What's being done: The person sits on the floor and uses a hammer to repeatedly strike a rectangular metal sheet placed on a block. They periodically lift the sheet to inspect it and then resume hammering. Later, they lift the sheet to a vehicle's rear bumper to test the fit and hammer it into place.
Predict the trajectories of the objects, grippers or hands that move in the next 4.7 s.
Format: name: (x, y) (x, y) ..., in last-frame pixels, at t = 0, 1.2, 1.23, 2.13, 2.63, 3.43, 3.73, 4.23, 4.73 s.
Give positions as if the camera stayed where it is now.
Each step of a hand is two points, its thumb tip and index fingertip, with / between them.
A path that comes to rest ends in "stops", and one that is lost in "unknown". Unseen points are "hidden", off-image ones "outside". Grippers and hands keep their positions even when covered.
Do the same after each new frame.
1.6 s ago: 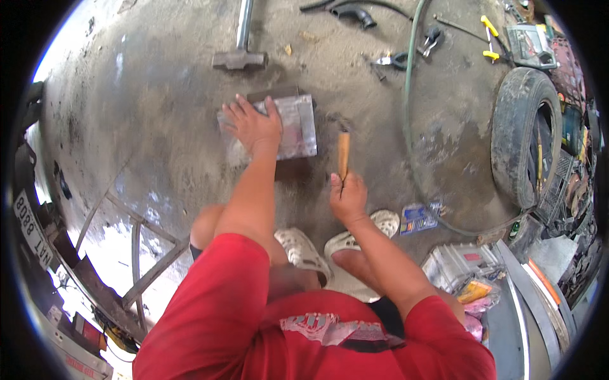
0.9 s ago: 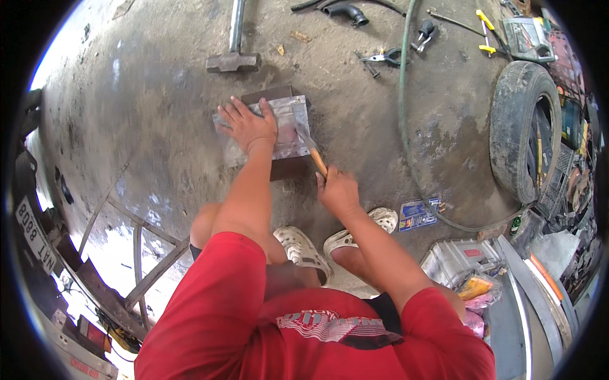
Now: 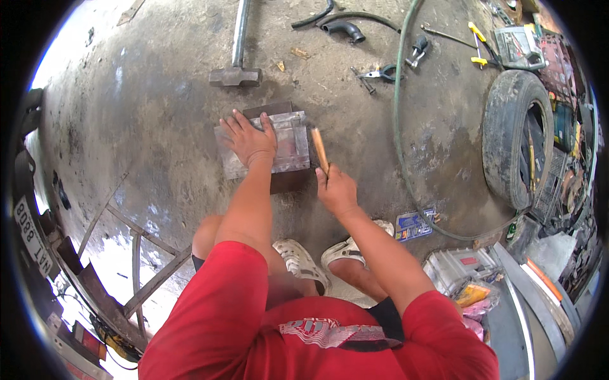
small wooden-handled hammer: (320, 150) (318, 139) (316, 148) (313, 177) (318, 190) (323, 176) (329, 173) (331, 141) (370, 140)
left hand: (263, 113)/(233, 109) (263, 116)/(233, 112) (263, 116)/(233, 112) (262, 115)/(234, 111) (262, 114)/(234, 109) (261, 113)/(233, 108) (261, 112)/(233, 107) (264, 110)/(233, 104) (238, 153)/(226, 145)
right hand: (318, 170)/(328, 169) (315, 161)/(327, 165) (315, 162)/(328, 166) (320, 193)/(332, 192) (325, 208)/(335, 204) (322, 198)/(330, 195) (319, 194)/(328, 192) (334, 165)/(345, 170) (369, 168)/(374, 182)

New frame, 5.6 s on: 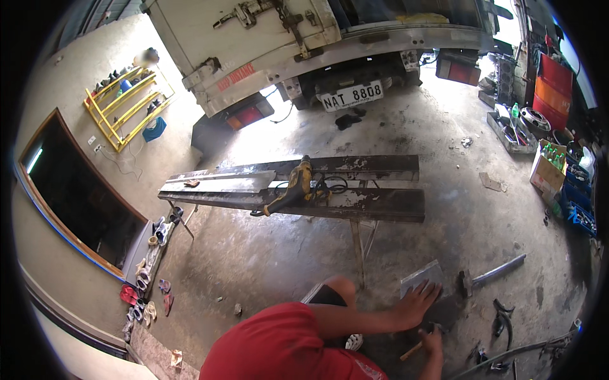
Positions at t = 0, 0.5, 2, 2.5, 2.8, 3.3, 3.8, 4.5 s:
rectangular metal sheet: (422, 283) (428, 307) (432, 316) (431, 314) (434, 312) (438, 298) (422, 301) (438, 306)
small wooden-handled hammer: (419, 345) (427, 347) (433, 348) (433, 348) (433, 348) (436, 343) (438, 339) (425, 344)
left hand: (424, 308)/(440, 284) (419, 340)/(434, 316) (417, 292)/(422, 286) (416, 296)/(423, 286) (417, 294)/(423, 285) (430, 277)/(435, 268) (436, 290)/(441, 287) (454, 304)/(459, 297)
right hand: (422, 332)/(433, 325) (438, 321)/(435, 316) (455, 329)/(448, 326) (453, 326)/(448, 324) (450, 327)/(449, 325) (423, 336)/(435, 323) (409, 345)/(424, 342) (412, 356)/(416, 359)

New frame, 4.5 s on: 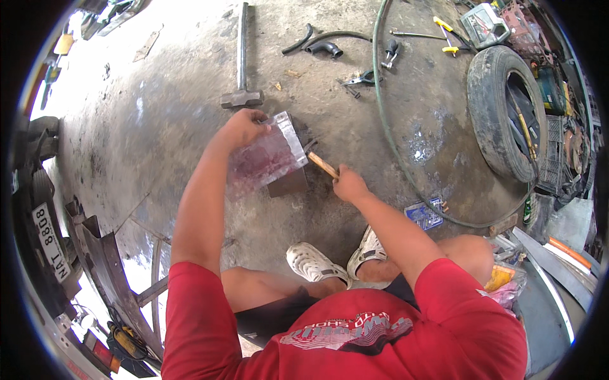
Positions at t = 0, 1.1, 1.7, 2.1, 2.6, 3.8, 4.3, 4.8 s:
rectangular metal sheet: (265, 154) (281, 149) (277, 159) (282, 160) (278, 163) stops
small wooden-handled hammer: (323, 165) (319, 136) (318, 146) (317, 141) (307, 133) (307, 131) (307, 132) (312, 134)
left hand: (268, 130)/(261, 118) (279, 157)/(252, 117) (283, 146)/(247, 121) (289, 133)/(260, 119) (279, 133)/(245, 132) (264, 131)/(237, 135) stops
right hand: (338, 182)/(343, 174) (316, 155)/(323, 153) (316, 167)/(320, 164) (316, 161)/(323, 156) (316, 151)/(320, 145) stops

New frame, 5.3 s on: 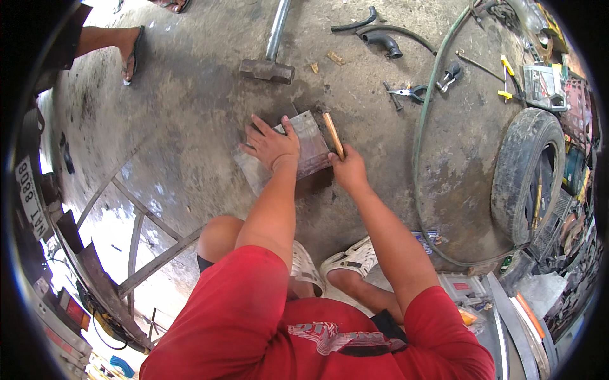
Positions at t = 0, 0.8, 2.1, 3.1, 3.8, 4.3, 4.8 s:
rectangular metal sheet: (284, 153) (284, 152) (286, 163) (187, 259) hidden hidden hidden
small wooden-handled hammer: (333, 135) (334, 137) (371, 135) (370, 105) stops
left hand: (284, 118)/(251, 116) (284, 118)/(251, 117) (285, 155)/(243, 130) (196, 316)/(201, 253) unknown
right hand: (331, 154)/(339, 151) (332, 154)/(339, 151) (383, 165)/(386, 144) (365, 114)/(369, 112) stops

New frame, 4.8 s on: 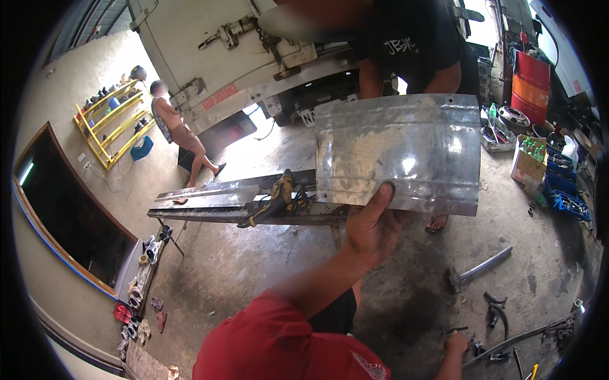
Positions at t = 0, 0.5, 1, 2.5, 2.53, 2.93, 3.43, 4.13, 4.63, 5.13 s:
rectangular metal sheet: (398, 154) (403, 158) (416, 171) (395, 321) (395, 321) (393, 324) (394, 324) (399, 321) (402, 313) (402, 314)
small wooden-handled hammer: (456, 336) (456, 336) (456, 336) (452, 344) (453, 344) (452, 344) (451, 345) (444, 350) (435, 340) (423, 338)
left hand: (381, 185)/(391, 168) (388, 187)/(397, 170) (400, 195)/(409, 181) (395, 333)/(407, 328) (395, 334)/(407, 329) (392, 335)/(405, 332) (390, 333)/(407, 334) (403, 323)/(416, 296) (406, 309)/(404, 294) (407, 310)/(403, 297)
right hand: (452, 339)/(455, 339) (450, 342)/(455, 340) (450, 342)/(455, 341) (447, 354)/(449, 354) (447, 354)/(449, 354) (447, 355)/(450, 353) (445, 357)/(449, 356) (436, 365)/(444, 360) (421, 348)/(426, 350) (416, 352)/(421, 352)

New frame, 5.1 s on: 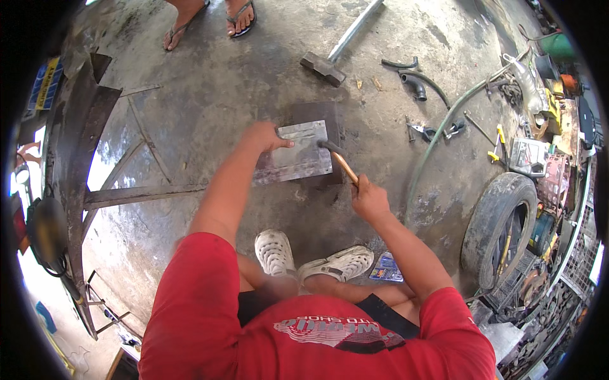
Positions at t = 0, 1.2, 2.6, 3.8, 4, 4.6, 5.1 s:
rectangular metal sheet: (290, 154) (293, 154) (294, 149) (302, 148) (302, 149) (300, 150) (314, 136)
small wooden-handled hammer: (344, 166) (339, 151) (345, 190) (360, 167) (380, 163) (382, 157) (379, 157)
left hand: (293, 146)/(272, 133) (291, 147)/(271, 132) (293, 142)/(273, 129) (305, 142)/(283, 132) (303, 144)/(282, 133) (306, 133)/(286, 125) (296, 154)/(320, 141)
right hand: (353, 188)/(359, 184) (349, 169)/(358, 169) (355, 208)/(362, 203) (365, 191)/(370, 186) (378, 187)/(386, 175) (385, 188)/(391, 164) (382, 190)/(387, 164)

